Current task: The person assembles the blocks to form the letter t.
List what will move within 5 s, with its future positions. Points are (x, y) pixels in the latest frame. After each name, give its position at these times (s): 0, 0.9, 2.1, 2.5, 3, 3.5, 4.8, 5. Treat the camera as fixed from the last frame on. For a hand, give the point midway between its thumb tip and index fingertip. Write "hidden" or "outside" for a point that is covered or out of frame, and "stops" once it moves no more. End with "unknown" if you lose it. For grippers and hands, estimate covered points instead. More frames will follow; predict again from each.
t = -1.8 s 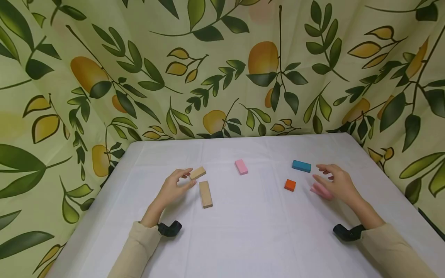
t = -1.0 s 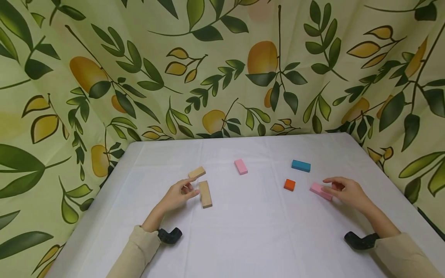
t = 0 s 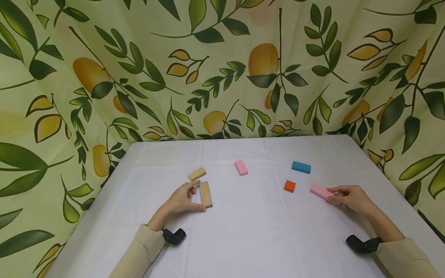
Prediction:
long natural wood block: (206, 194) (206, 193) (214, 193) (220, 194) (228, 198) (235, 200) (244, 202) (245, 202)
left hand: (203, 196) (205, 196) (213, 195) (218, 196) (227, 200) (235, 201) (244, 204) (245, 204)

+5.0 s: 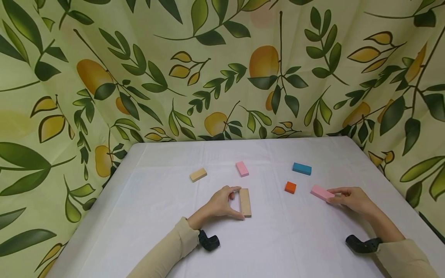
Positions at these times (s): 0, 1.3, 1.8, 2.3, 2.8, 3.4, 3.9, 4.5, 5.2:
pink block: (323, 193) (322, 193) (321, 191) (316, 187) (307, 184) (296, 184) (289, 183) (282, 183) (272, 184)
left hand: (245, 204) (246, 212) stops
right hand: (334, 196) (333, 197) (330, 193) (325, 189) (317, 187) (304, 186) (298, 185) (289, 184) (279, 185)

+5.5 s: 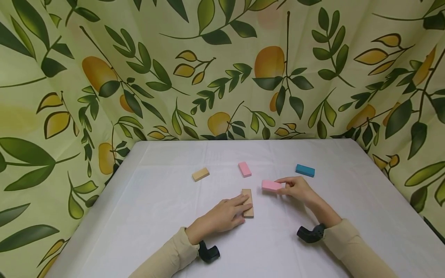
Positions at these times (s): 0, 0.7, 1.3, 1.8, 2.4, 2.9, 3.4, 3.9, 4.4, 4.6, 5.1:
pink block: (272, 186) (264, 186) (260, 185) (258, 185) stops
right hand: (279, 188) (270, 187) (266, 185) (264, 185) (262, 186) (259, 188) (261, 187) (262, 185) (263, 187) (261, 192) (255, 203)

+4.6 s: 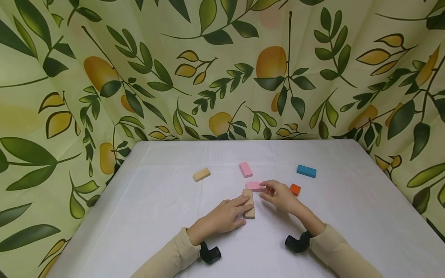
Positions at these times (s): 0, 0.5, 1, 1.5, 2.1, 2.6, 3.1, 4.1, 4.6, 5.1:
left hand: (252, 216) (252, 216) (249, 211) (234, 196) (224, 184) (209, 175) (198, 175) (196, 178) stops
right hand: (263, 193) (256, 204) stops

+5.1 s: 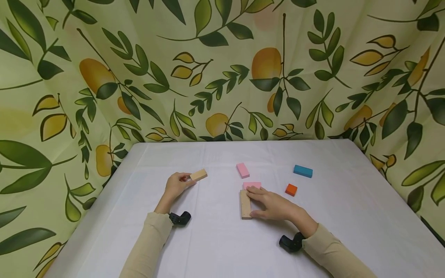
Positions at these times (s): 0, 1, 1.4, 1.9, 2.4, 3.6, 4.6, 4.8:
short natural wood block: (198, 175) (201, 175) (205, 175) (212, 178) (219, 181) (229, 184) (235, 186) (235, 186)
left hand: (193, 180) (197, 178) (201, 179) (207, 182) (214, 185) (226, 187) (230, 188) (231, 189)

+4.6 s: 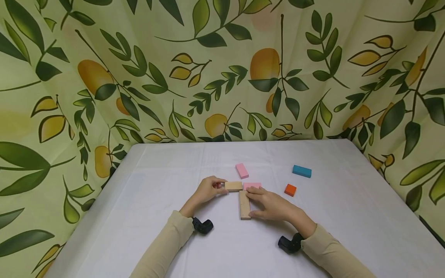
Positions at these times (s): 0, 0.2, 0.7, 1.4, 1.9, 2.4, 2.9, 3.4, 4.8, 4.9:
left hand: (230, 189) (230, 189) (231, 190) (232, 189) (233, 182) (238, 174) (240, 171) (241, 172) stops

